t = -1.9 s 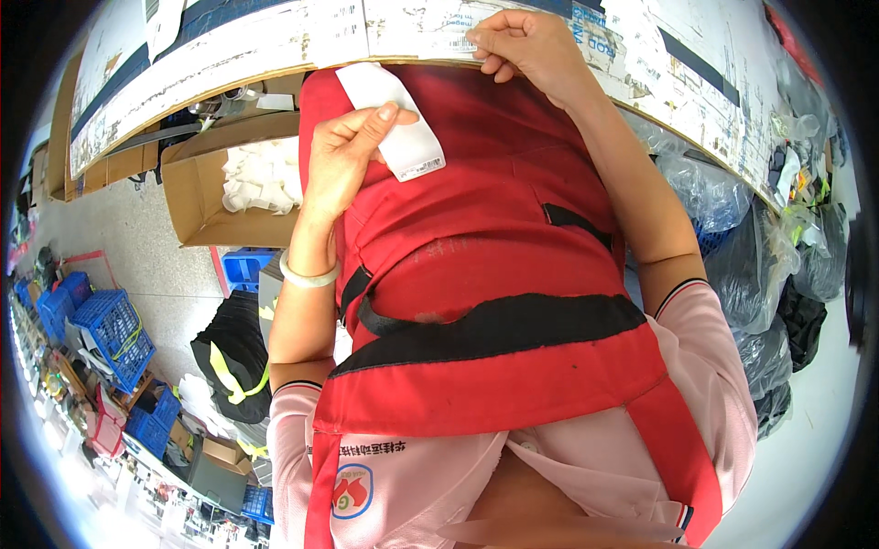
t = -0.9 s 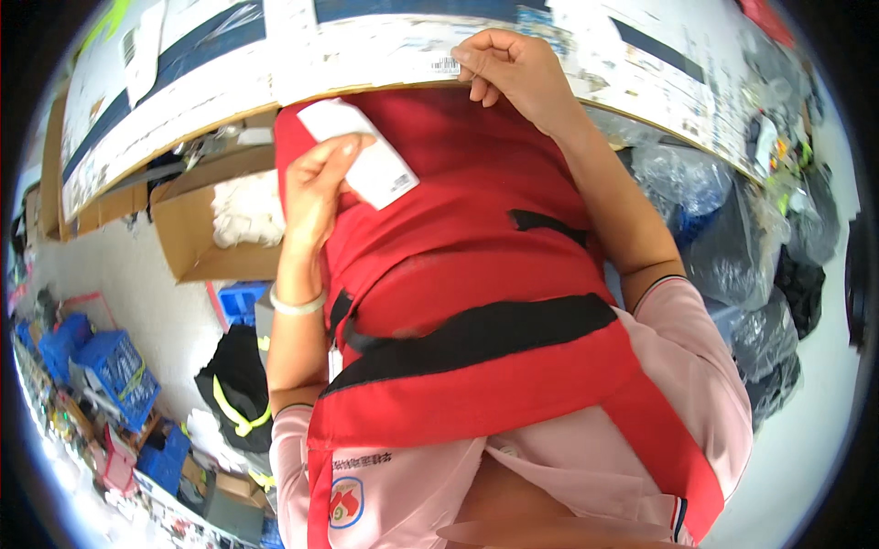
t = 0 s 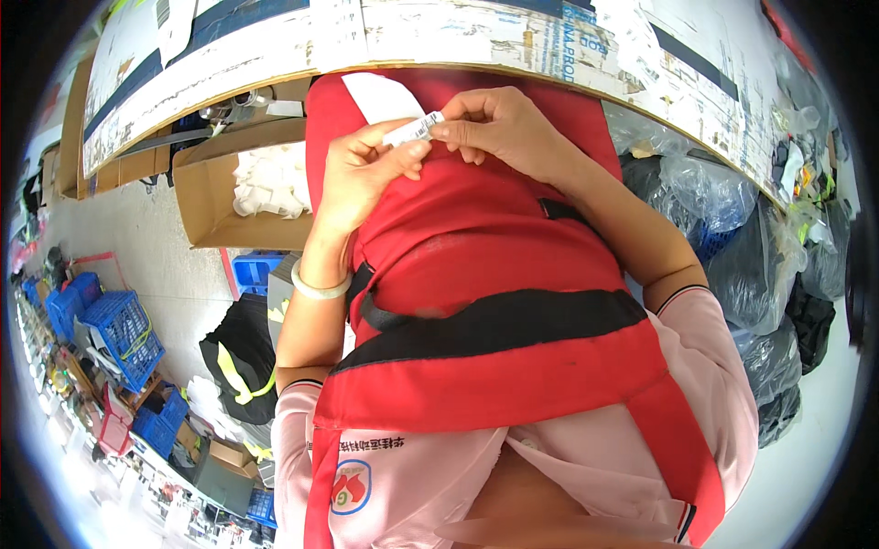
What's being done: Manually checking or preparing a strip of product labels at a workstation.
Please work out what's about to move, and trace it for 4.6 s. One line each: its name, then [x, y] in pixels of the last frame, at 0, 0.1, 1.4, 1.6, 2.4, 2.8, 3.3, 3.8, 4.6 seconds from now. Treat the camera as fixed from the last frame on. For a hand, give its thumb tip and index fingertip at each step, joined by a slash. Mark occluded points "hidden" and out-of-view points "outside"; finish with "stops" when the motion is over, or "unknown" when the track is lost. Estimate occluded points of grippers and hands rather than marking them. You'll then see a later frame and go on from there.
white label backing strip: [389, 107] [384, 111] [386, 127] [388, 125] [389, 131] [311, 164] [247, 202] hidden hidden
small barcode label: [415, 129] [405, 135] [448, 47] [448, 46] [448, 46] [628, 50] [630, 66] hidden hidden
left hand: [417, 142]/[423, 124] [418, 147]/[422, 135] [383, 116]/[408, 128] [386, 116]/[409, 129] [394, 126]/[409, 129] [298, 157]/[300, 133] [248, 216]/[242, 213] [302, 169]/[304, 156] [322, 145]/[322, 134]
right hand: [440, 139]/[442, 145] [434, 133]/[437, 139] [472, 37]/[473, 45] [472, 38]/[473, 45] [468, 40]/[468, 45] [647, 54]/[642, 55] [649, 94]/[660, 79] [624, 43]/[629, 27] [355, 62]/[349, 52]

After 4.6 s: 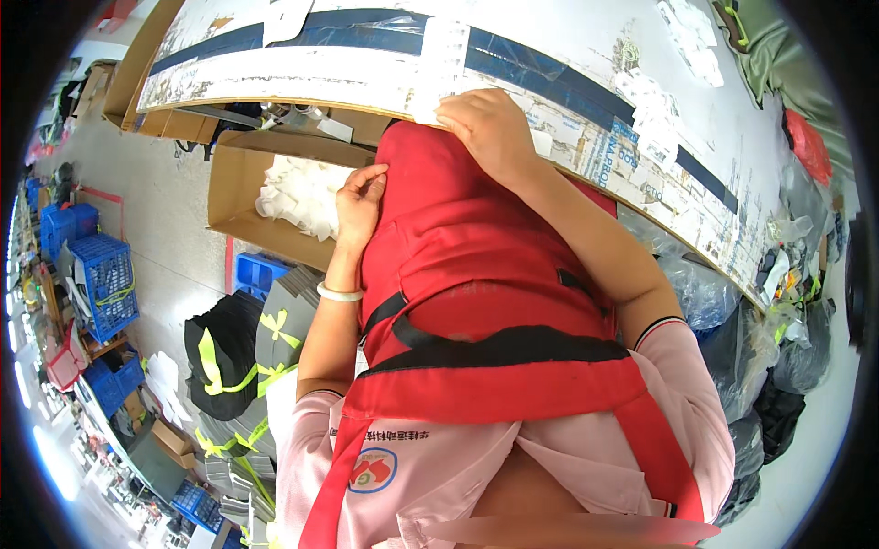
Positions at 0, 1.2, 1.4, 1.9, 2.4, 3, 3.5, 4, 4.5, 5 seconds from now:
white strip of barcode labels: [434, 107] [467, 193] [474, 195] [470, 212] [484, 213] [469, 209] stops
small barcode label: hidden [473, 159] [483, 163] [480, 186] [495, 181] [556, 98] [556, 105] [529, 134] [517, 136] [517, 136]
left hand: [382, 179]/[385, 169] [484, 174]/[487, 170] [492, 174]/[495, 173] [490, 196]/[492, 181] [499, 195]/[501, 190] [460, 184]/[466, 180] [472, 189]/[479, 185] stops
right hand: [446, 122]/[444, 111] [508, 157]/[502, 155] [517, 167]/[509, 170] [494, 198]/[483, 208] [514, 176]/[511, 179] [572, 126]/[570, 103] [564, 129]/[562, 102] [547, 132]/[543, 131] [533, 133]/[534, 138] [535, 133]/[536, 141]

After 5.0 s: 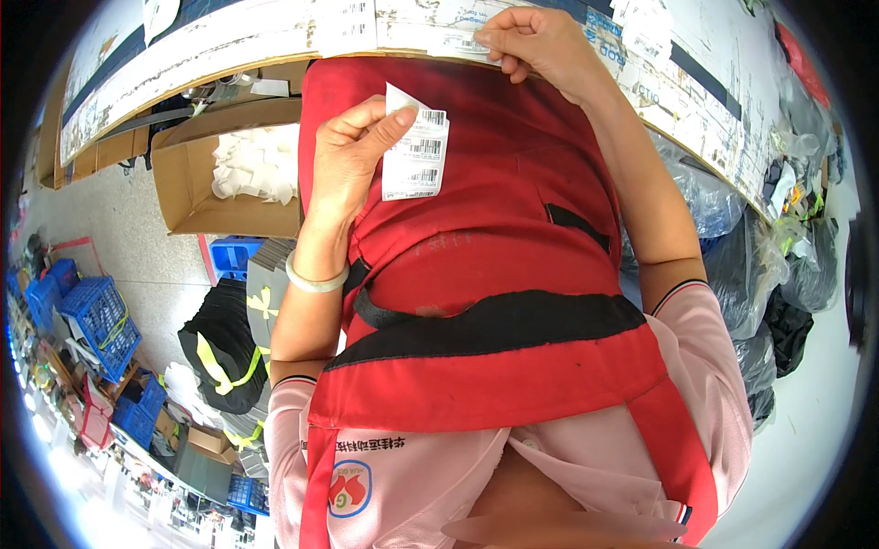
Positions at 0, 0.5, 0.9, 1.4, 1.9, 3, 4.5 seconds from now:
small barcode label: [461, 43] [458, 44] [492, 34] [633, 41] hidden hidden hidden
small barcode label: [427, 117] [428, 116] [431, 116] [437, 112] [444, 108] [426, 15] [468, 40]
small barcode label: [418, 145] [419, 146] [423, 145] [428, 141] [435, 136] [406, 138] [404, 144]
small barcode label: [413, 176] [414, 176] [418, 175] [422, 169] [428, 162] [409, 166] [408, 171]
left hand: [407, 117]/[417, 110] [408, 118]/[418, 111] [409, 117]/[418, 111] [403, 110]/[412, 105] [429, 113]/[436, 104] [377, 87]/[394, 99] [381, 91]/[397, 105]
right hand: [485, 35]/[488, 45] [481, 36]/[486, 47] [513, 33]/[510, 36] [642, 45]/[658, 49] [467, 109]/[463, 108] [449, 72]/[435, 2] [494, 30]/[494, 38]

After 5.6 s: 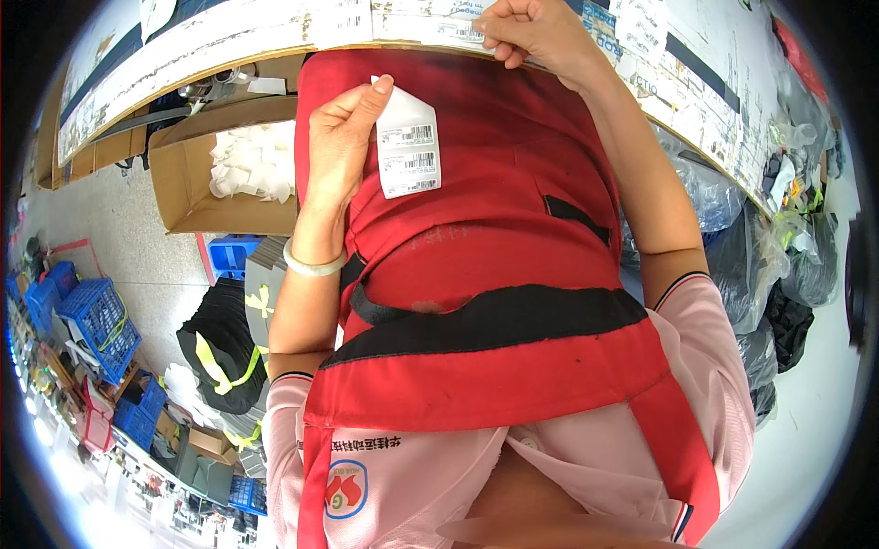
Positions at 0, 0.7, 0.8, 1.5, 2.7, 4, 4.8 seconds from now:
white strip of barcode labels: [407, 139] [400, 142] [398, 143] [412, 134] [435, 137] [414, 125] [398, 128]
small barcode label: [460, 32] [501, 29] [520, 28] hidden hidden hidden hidden
small barcode label: [407, 135] [404, 133] [402, 134] [420, 124] [426, 119] [456, 29] [599, 21]
small barcode label: [409, 163] hidden hidden hidden hidden [418, 140] [406, 144]
small barcode label: [412, 187] hidden hidden hidden hidden [426, 164] [445, 159]
left hand: [381, 86]/[397, 98] [376, 87]/[393, 96] [372, 88]/[390, 96] [383, 76]/[402, 87] [437, 134]/[440, 123] [406, 94]/[422, 101] [398, 122]/[408, 100]
right hand: [483, 22]/[486, 32] [527, 20]/[520, 26] [552, 20]/[544, 25] [508, 83]/[505, 82] [456, 107]/[457, 102] [481, 23]/[484, 33] [617, 36]/[611, 35]

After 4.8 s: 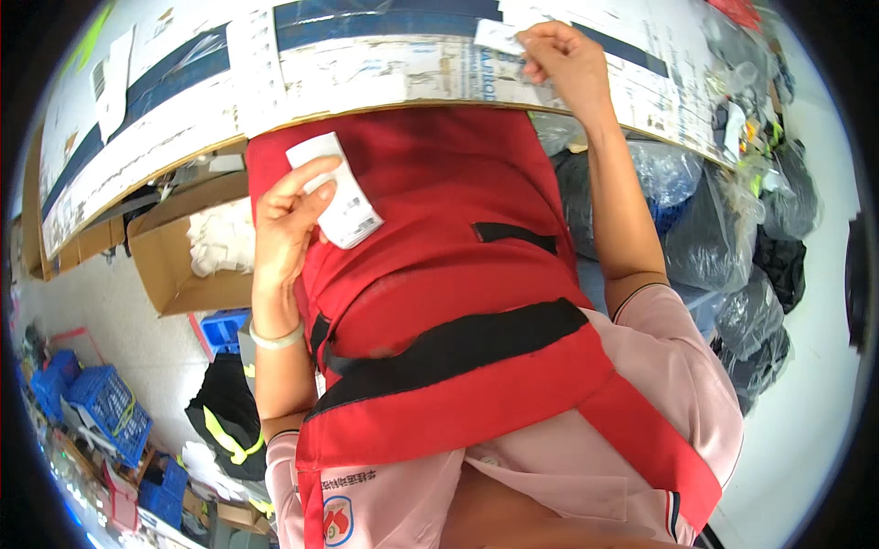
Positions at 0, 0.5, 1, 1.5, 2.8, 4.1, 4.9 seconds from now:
white strip of barcode labels: [335, 191] [355, 175] [351, 177] [338, 187] [340, 192] [321, 167] [320, 176]
small barcode label: [345, 205] [378, 191] [346, 181] [381, 84] [367, 89] hidden hidden
small barcode label: [381, 211] [390, 206] [368, 196] [356, 212] [355, 215] [335, 176] [377, 85]
small barcode label: hidden [400, 218] [376, 214] [365, 233] [363, 237] [354, 202] [358, 191]
left hand: [333, 186]/[339, 163] [346, 166]/[351, 145] [359, 188]/[359, 169] [312, 164]/[345, 164] [323, 169]/[345, 167] [337, 181]/[337, 160] [300, 177]/[339, 181]
right hand: [519, 46]/[516, 46] [407, 158]/[409, 154] [372, 163]/[372, 162] [397, 73]/[396, 75] [387, 79]/[392, 85] [369, 196]/[371, 198] [395, 77]/[395, 80]

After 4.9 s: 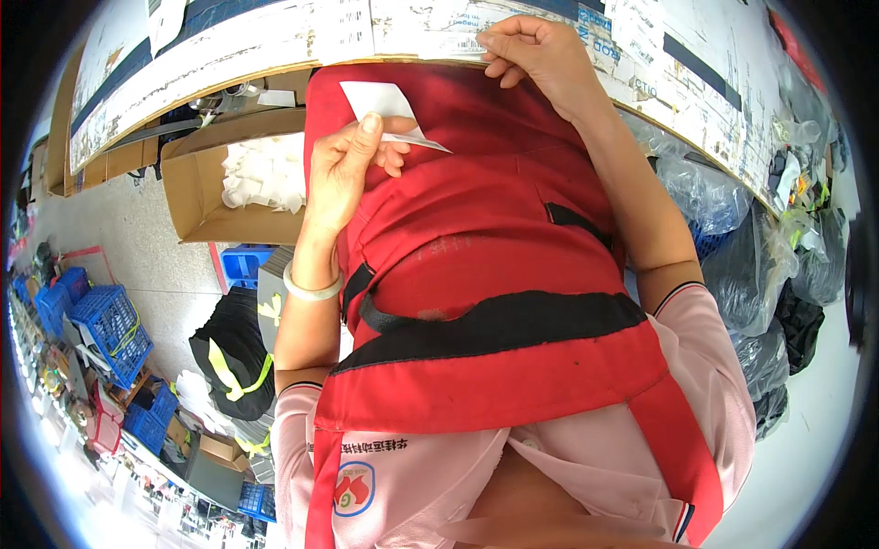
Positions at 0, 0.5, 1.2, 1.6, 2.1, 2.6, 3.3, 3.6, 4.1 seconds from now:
white strip of barcode labels: [390, 121] [397, 133] [397, 135] [398, 138] [403, 140] [402, 117] [383, 133] stops
small barcode label: [464, 43] [457, 45] [455, 44] [450, 45] [634, 47] hidden hidden hidden hidden
small barcode label: [429, 144] [415, 175] [414, 177] [415, 178] [418, 174] [433, 142] [456, 54] [458, 40] [453, 43]
left hand: [371, 116]/[408, 130] [380, 117]/[413, 131] [385, 122]/[414, 133] [388, 122]/[415, 133] [402, 147]/[406, 118] [412, 130]/[423, 114] [376, 127]/[405, 140] [386, 126]/[411, 137] [386, 125]/[411, 134]
right hand: [486, 38]/[483, 42] [485, 37]/[480, 44] [481, 39]/[478, 47] [475, 38]/[477, 47] [641, 54]/[644, 60] [453, 150]/[453, 151] [479, 52]/[474, 53] [484, 33]/[485, 43] [481, 35]/[480, 42]

